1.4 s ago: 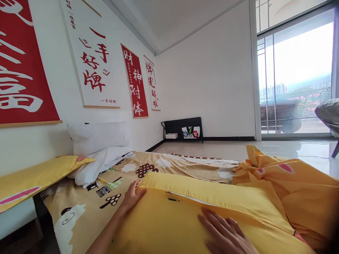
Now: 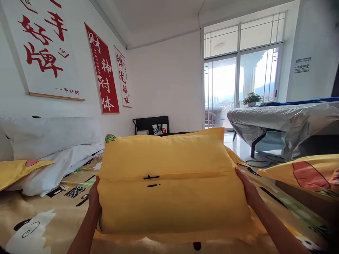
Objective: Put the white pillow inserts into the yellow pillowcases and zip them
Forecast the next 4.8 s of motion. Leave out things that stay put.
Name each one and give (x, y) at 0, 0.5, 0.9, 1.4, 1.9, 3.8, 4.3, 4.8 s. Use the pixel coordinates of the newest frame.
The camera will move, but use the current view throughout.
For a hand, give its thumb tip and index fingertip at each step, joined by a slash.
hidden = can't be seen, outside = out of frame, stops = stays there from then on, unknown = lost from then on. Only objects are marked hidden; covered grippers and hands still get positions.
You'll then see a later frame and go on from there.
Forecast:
yellow rabbit-print pillow: (171, 183) (175, 186) (176, 166) (182, 190) (184, 201) (178, 209) (179, 204) (177, 207)
right hand: (235, 168)/(228, 167) (250, 143)/(248, 147) (262, 115)/(262, 126) (248, 128)/(245, 135) (219, 139)/(222, 144) (252, 209)/(249, 205) unknown

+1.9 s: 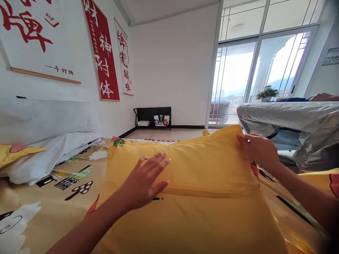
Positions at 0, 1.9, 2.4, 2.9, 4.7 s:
yellow rabbit-print pillow: (183, 198) (176, 207) (180, 206) (177, 209) (177, 209)
left hand: (164, 178)/(168, 159) (102, 205)/(103, 209) (86, 208)/(88, 208) unknown
right hand: (237, 137)/(239, 143) (268, 223)/(261, 214) unknown

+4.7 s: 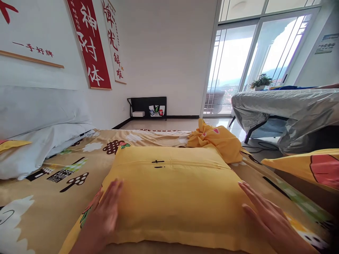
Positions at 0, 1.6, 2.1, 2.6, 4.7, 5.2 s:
yellow rabbit-print pillow: (172, 194) (174, 184) (170, 168) (172, 180) (155, 179) (154, 156)
left hand: (117, 205)/(123, 184) (122, 153)/(117, 160) (106, 134)/(107, 141) (87, 144)/(100, 152) unknown
right hand: (227, 197)/(222, 176) (217, 165)/(215, 165) (239, 143)/(238, 144) unknown

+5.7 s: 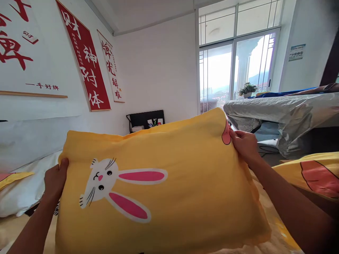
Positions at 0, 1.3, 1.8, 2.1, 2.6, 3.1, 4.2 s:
yellow rabbit-print pillow: (158, 187) (158, 205) (159, 206) (161, 212) (157, 198) stops
right hand: (229, 132)/(226, 137) (227, 216)/(226, 212) (244, 209)/(244, 214) (257, 229)/(256, 234) (156, 182)/(155, 174) (198, 182)/(196, 171) (150, 196)/(149, 181)

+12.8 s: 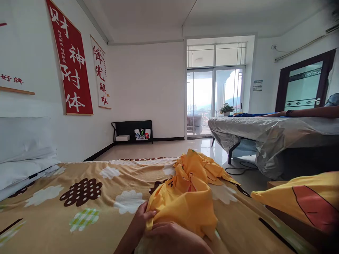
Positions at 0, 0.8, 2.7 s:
empty yellow pillowcase: (184, 201) (142, 215) (149, 201)
left hand: (155, 208)/(160, 203) (90, 190)/(88, 187) (146, 209)/(148, 203)

